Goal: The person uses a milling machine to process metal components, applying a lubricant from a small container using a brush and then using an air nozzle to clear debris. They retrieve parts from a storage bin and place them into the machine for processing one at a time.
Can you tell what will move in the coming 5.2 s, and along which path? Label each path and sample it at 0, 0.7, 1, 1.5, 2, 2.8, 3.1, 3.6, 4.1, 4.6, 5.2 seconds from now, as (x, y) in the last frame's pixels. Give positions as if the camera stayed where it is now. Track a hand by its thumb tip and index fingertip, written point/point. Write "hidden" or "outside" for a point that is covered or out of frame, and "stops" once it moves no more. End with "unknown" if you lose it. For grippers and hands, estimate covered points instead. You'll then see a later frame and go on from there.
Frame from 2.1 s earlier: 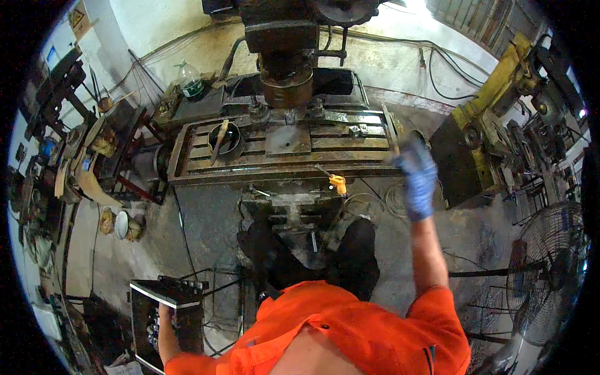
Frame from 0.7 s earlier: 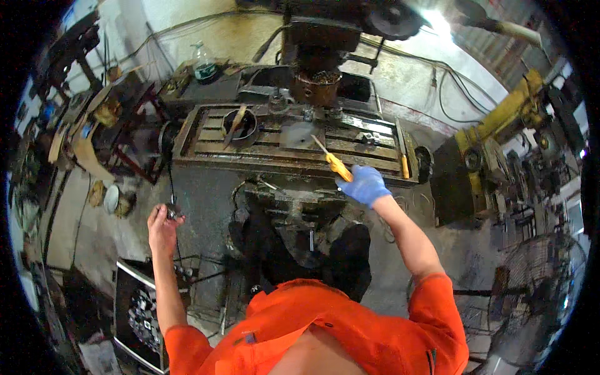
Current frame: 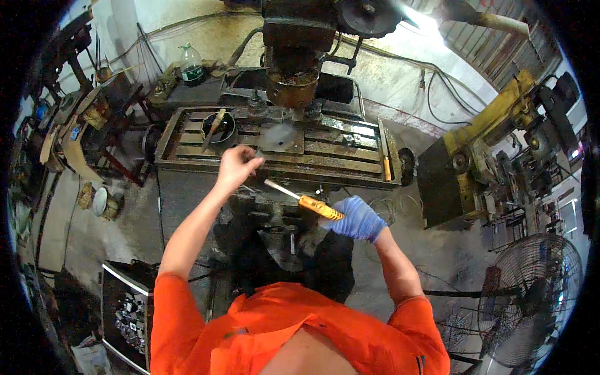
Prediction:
yellow air blow gun: (315, 205) (322, 188) stops
wooden-handled brush: (214, 128) (214, 128) (214, 128) (214, 128) (214, 128) (214, 128) (214, 128) (215, 125) (212, 129) (210, 132) (190, 144)
milling machine feed lever: (497, 22) (497, 22) (497, 22) (509, 50) (461, 88) (453, 97) (446, 100) (444, 95) stops
small metal block: (258, 157) (279, 122) (288, 116) (290, 115) (287, 118) (286, 118) (287, 118) hidden hidden hidden hidden
left hand: (259, 159)/(254, 157) (279, 129)/(280, 124) (285, 123)/(279, 115) (289, 123)/(276, 115) (286, 123)/(275, 118) (284, 122)/(275, 119) (285, 122)/(275, 119) (222, 130)/(215, 115) (201, 138)/(201, 131) (198, 132)/(201, 125) (175, 148)/(175, 145)
right hand: (322, 225)/(334, 217) (326, 195)/(332, 191) (362, 190)/(366, 187) (532, 62)/(515, 48) (495, 113)/(482, 106) (483, 125)/(473, 114) (474, 130)/(467, 120) (478, 131)/(467, 123) (483, 127)/(472, 118) (472, 128)/(478, 122) (481, 128)/(470, 121)

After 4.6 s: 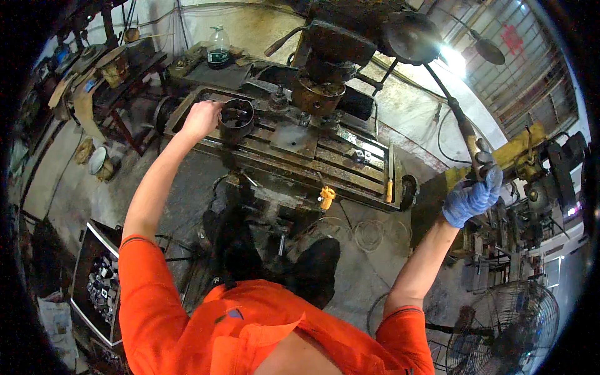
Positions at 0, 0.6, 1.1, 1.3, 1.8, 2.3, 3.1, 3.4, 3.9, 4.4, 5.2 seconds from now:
wooden-handled brush: (226, 116) (204, 123) (280, 112) (289, 116) (277, 122) (237, 114) stops
milling machine feed lever: (467, 131) (466, 130) (460, 131) (461, 132) (450, 135) (443, 139) (463, 157) (470, 147) (498, 125) (523, 83) (523, 83)
small metal block: hidden hidden hidden hidden hidden hidden (86, 228) hidden hidden hidden (94, 213)
left hand: (215, 113)/(219, 108) (188, 124)/(189, 121) (273, 115)/(273, 113) (282, 119)/(282, 116) (262, 124)/(266, 122) (229, 133)/(231, 120) (93, 228)/(87, 220) (125, 254)/(120, 249) (124, 254)/(122, 252) (115, 258)/(114, 255) (86, 211)/(89, 203)
right hand: (480, 166)/(487, 162) (490, 168)/(480, 159) (488, 173)/(476, 163) (488, 178)/(474, 167) (473, 176)/(460, 170) (465, 184)/(450, 174) (470, 180)/(475, 171) (480, 172)/(489, 160) (518, 151)/(523, 135) (527, 153)/(526, 137) (313, 203)/(320, 201)

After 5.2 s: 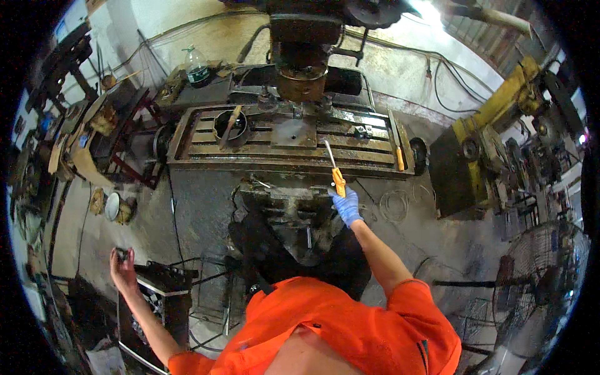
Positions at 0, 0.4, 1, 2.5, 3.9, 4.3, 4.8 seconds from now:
yellow air blow gun: (338, 181) (329, 157) (331, 191) (342, 180) stops
milling machine feed lever: (502, 19) (502, 19) (502, 19) (502, 19) (459, 74) (452, 76) (447, 88)
small metal block: (123, 255) (175, 195) (277, 159) (297, 112) (298, 112) (297, 111) hidden
left hand: (115, 255)/(116, 247) (170, 195)/(169, 187) (274, 159)/(273, 154) (299, 120)/(298, 115) (298, 117)/(290, 112) (298, 117)/(289, 114) (284, 133)/(281, 121)
right hand: (330, 190)/(336, 186) (332, 172)/(345, 170) (333, 207)/(348, 206) (384, 205)/(388, 202) (503, 109)/(490, 102) (490, 111)/(480, 105) (484, 127)/(469, 115)

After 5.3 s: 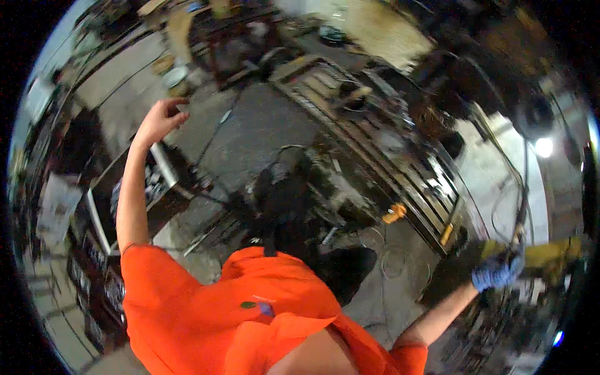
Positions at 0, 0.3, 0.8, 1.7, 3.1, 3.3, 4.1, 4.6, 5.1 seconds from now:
yellow air blow gun: (396, 213) (396, 213) (396, 213) (396, 213) (396, 213) (396, 213) (404, 208) (414, 155) (414, 184)
milling machine feed lever: (518, 230) (518, 221) (521, 217) (547, 216) hidden hidden hidden hidden hidden
small metal block: hidden hidden hidden hidden hidden hidden (224, 123) (238, 117) (312, 135)
left hand: (187, 117)/(187, 106) (150, 159)/(147, 155) (184, 172)/(184, 161) (177, 181)/(176, 168) (158, 183)/(156, 167) (153, 166)/(153, 162) (226, 110)/(224, 113) (233, 116)/(235, 114) (309, 132)/(310, 132)
right hand: (509, 237)/(517, 238) (510, 242)/(515, 247) (522, 255)/(520, 244) (555, 257)/(554, 240) unknown

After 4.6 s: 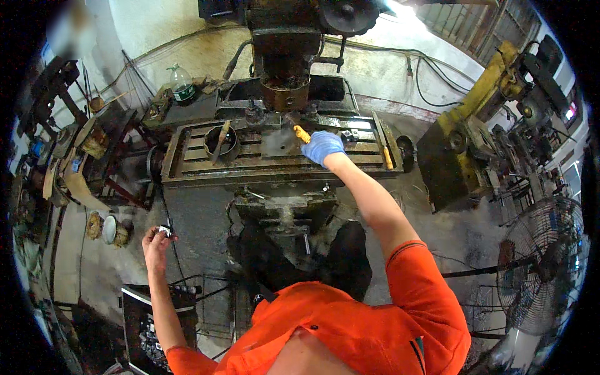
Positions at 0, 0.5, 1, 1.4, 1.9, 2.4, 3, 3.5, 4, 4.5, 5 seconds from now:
yellow air blow gun: (302, 134) (321, 155) (340, 173) (331, 183) stops
wooden-handled brush: (221, 140) (221, 140) (221, 140) (221, 140) (221, 140) (221, 140) (221, 140) (221, 140) (222, 139) (256, 136) (269, 126)
milling machine feed lever: hidden outside outside outside outside outside (481, 17) (433, 80) (430, 79) (431, 80) (427, 84)
small metal block: (165, 231) (218, 197) (280, 150) (279, 139) (284, 124) (283, 121) (285, 120) (283, 122) hidden hidden hidden
left hand: (161, 233)/(162, 230) (214, 198)/(215, 196) (279, 148)/(277, 148) (276, 144)/(277, 138) (284, 133)/(281, 127) (283, 132)/(282, 126) (280, 128)/(267, 121) (283, 127)/(271, 125) (222, 151)/(210, 138) (246, 142)/(248, 139) (264, 131)/(263, 128)
right hand: (306, 149)/(316, 149) (318, 176)/(334, 177) (340, 188)/(347, 187) (328, 189)/(335, 184) (394, 194)/(396, 191) (404, 168)/(406, 164) (506, 29)/(489, 13) (475, 107)/(460, 101) (471, 111)/(453, 107) (473, 110)/(456, 116) (467, 114)/(448, 114)

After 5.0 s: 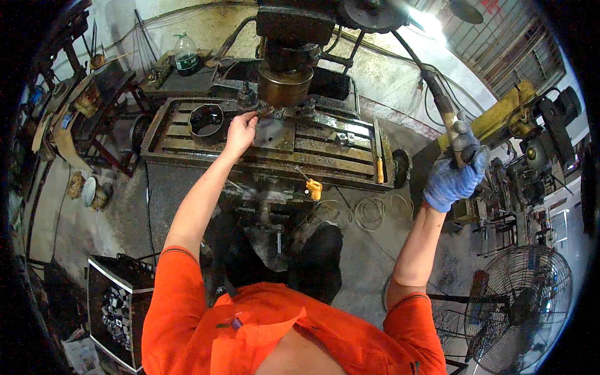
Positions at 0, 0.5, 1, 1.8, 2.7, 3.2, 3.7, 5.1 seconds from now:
yellow air blow gun: (314, 188) (314, 188) (314, 188) (314, 188) (314, 188) (314, 187) (318, 179) (254, 234)
wooden-handled brush: (262, 112) (258, 127) (259, 132) (266, 122) (261, 114) (200, 114) (199, 123) (199, 123)
milling machine feed lever: (444, 106) (435, 111) (428, 113) (448, 103) (500, 89) hidden hidden hidden
left hand: (257, 117)/(257, 113) (245, 132)/(247, 128) (247, 136)/(250, 131) (251, 129)/(253, 124) (249, 122)/(249, 115) (193, 128)/(193, 116) (172, 149)/(166, 135) (213, 196)/(223, 193)
right hand: (482, 151)/(461, 145) (468, 157)/(448, 150) (458, 154)/(440, 162) (471, 142)/(474, 126) (524, 52)/(534, 44) (319, 201)/(325, 195) (306, 188)/(320, 175) (257, 253)/(275, 245)

